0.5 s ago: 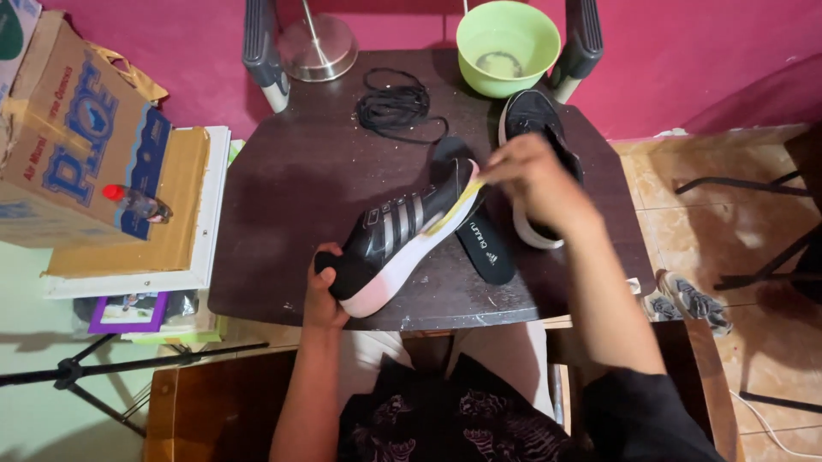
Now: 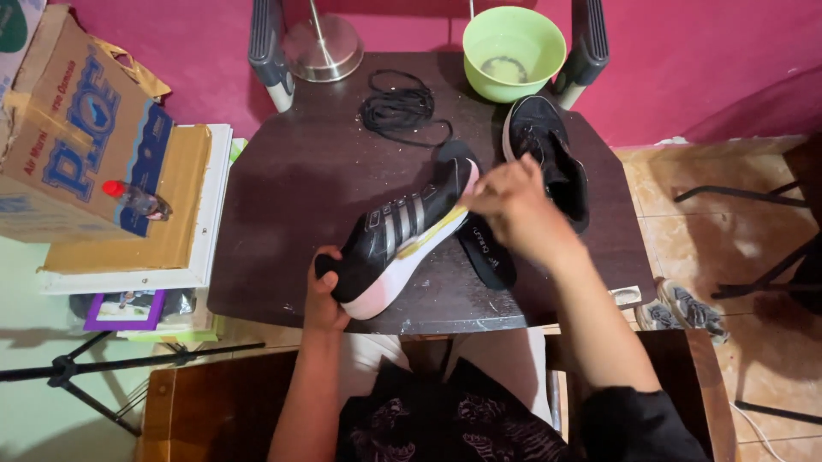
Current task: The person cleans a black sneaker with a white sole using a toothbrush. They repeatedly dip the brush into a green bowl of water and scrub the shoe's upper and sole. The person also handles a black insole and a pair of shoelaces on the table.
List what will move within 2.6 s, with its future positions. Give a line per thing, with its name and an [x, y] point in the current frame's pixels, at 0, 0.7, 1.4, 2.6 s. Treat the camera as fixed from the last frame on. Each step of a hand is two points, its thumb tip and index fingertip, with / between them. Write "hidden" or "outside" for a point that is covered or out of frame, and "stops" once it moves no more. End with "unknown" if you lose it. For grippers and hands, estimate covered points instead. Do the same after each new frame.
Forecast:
yellow toothbrush: [435, 230] [459, 224] [446, 236] [409, 300]
left hand: [335, 272]/[339, 260] [366, 294]/[347, 278] [369, 296]/[353, 281] [372, 298]/[356, 281]
right hand: [486, 213]/[465, 209] [487, 265]/[474, 243] [470, 271]/[457, 259] [467, 319]/[444, 310]

